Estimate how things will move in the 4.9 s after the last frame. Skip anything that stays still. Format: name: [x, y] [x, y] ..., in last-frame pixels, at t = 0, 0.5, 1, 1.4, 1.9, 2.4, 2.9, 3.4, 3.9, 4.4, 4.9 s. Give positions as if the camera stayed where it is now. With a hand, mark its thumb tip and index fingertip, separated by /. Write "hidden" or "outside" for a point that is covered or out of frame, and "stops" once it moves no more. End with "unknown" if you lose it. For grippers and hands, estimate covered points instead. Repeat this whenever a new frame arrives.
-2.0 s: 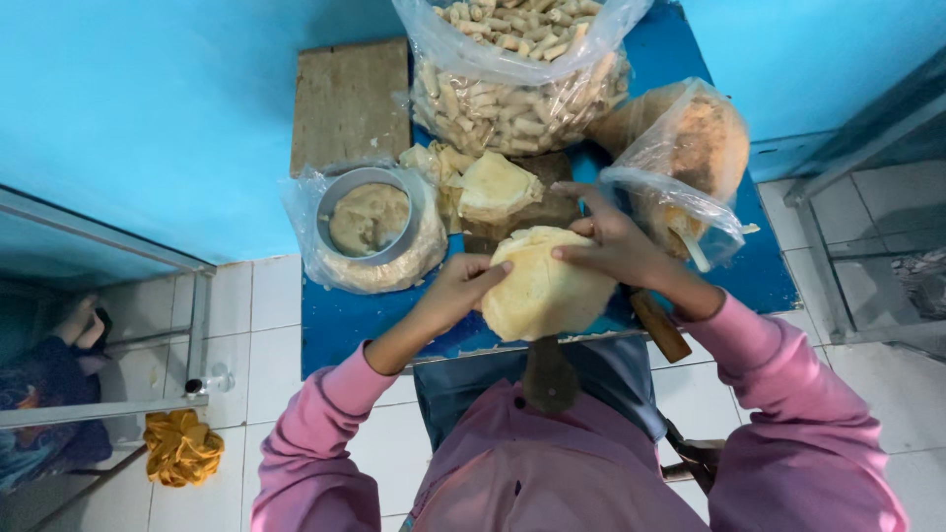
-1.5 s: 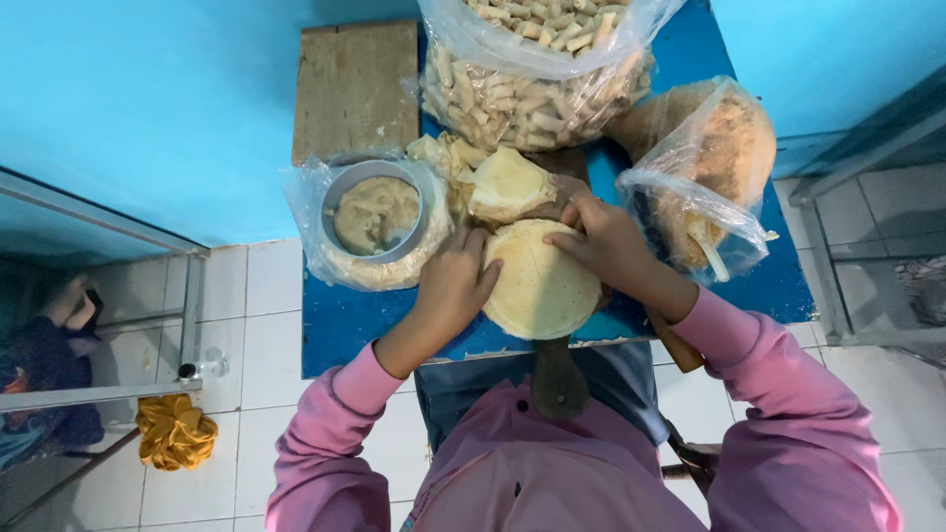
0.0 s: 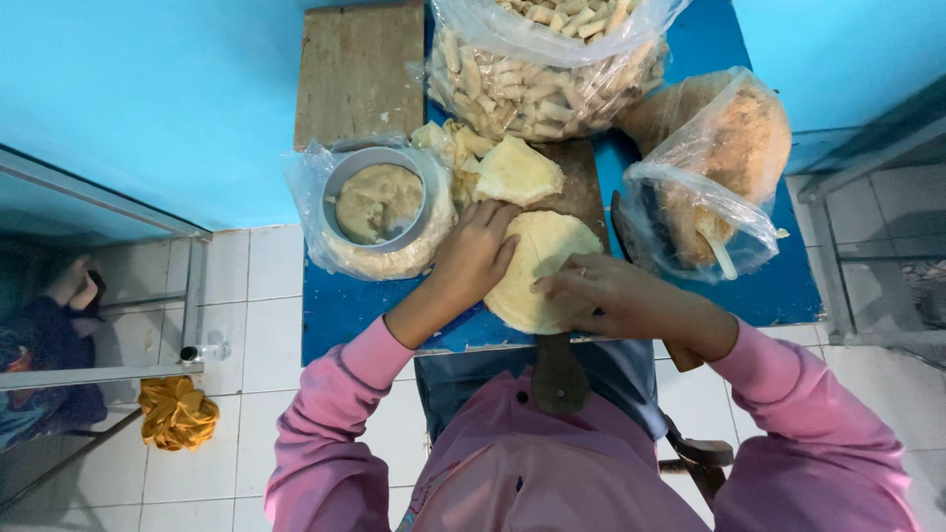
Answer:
left hand: [514, 239]/[516, 211] [493, 247]/[495, 227] [463, 283]/[470, 273] [491, 280]/[550, 290] [493, 281]/[525, 265] [505, 275]/[522, 251] [485, 300]/[469, 247] [514, 257]/[490, 237] [520, 249]/[511, 231] [517, 276]/[498, 246] [499, 266]/[487, 237]
right hand: [570, 327]/[540, 289] [569, 302]/[552, 270] [563, 318]/[553, 297] [569, 291]/[567, 270] [573, 328]/[577, 297] [579, 249]/[580, 188] [569, 243]/[572, 185] [568, 252]/[569, 192] [568, 247]/[567, 174] [553, 236]/[539, 169] [563, 238]/[553, 197]

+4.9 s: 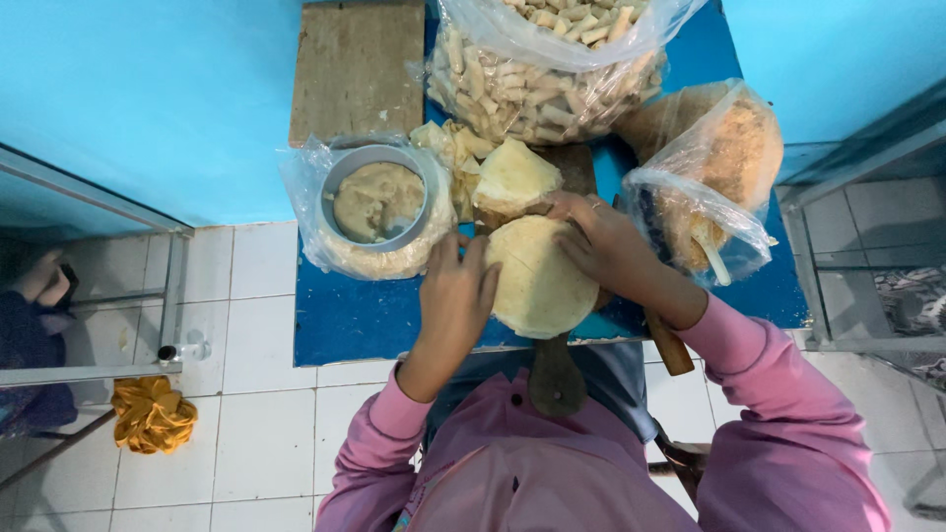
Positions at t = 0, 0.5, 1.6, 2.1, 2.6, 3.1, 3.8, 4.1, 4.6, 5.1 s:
knife with wooden handle: [655, 319] [655, 319] [652, 303] [662, 293] [559, 284] [524, 255] [536, 273] [535, 267] [569, 282] [550, 261]
left hand: [497, 268]/[485, 239] [496, 264]/[492, 242] [498, 251]/[494, 235] [536, 327]/[515, 263] [543, 314]/[507, 255] [539, 309]/[511, 257] [537, 312]/[513, 262] stops
right hand: [560, 242]/[552, 200] [567, 236]/[561, 197] [596, 272]/[604, 222] [680, 335]/[684, 275] [592, 333]/[578, 279] [554, 311]/[542, 255] [572, 318]/[555, 270] [565, 311]/[551, 257] [585, 307]/[579, 253] [567, 292]/[553, 240]

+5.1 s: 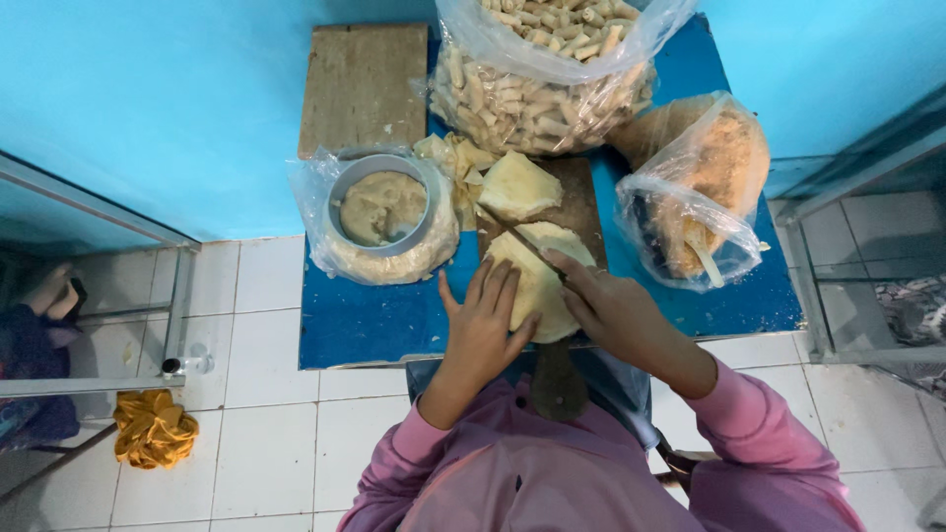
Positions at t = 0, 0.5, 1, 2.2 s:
knife with wooden handle: [545, 259] [585, 307] [654, 286] hidden
left hand: [538, 314]/[515, 269] [539, 307]/[519, 263] [543, 300]/[523, 264] [526, 244]/[512, 214]
right hand: [565, 296]/[551, 246] [622, 359]/[601, 303] [657, 328]/[668, 277] [572, 252]/[574, 194]

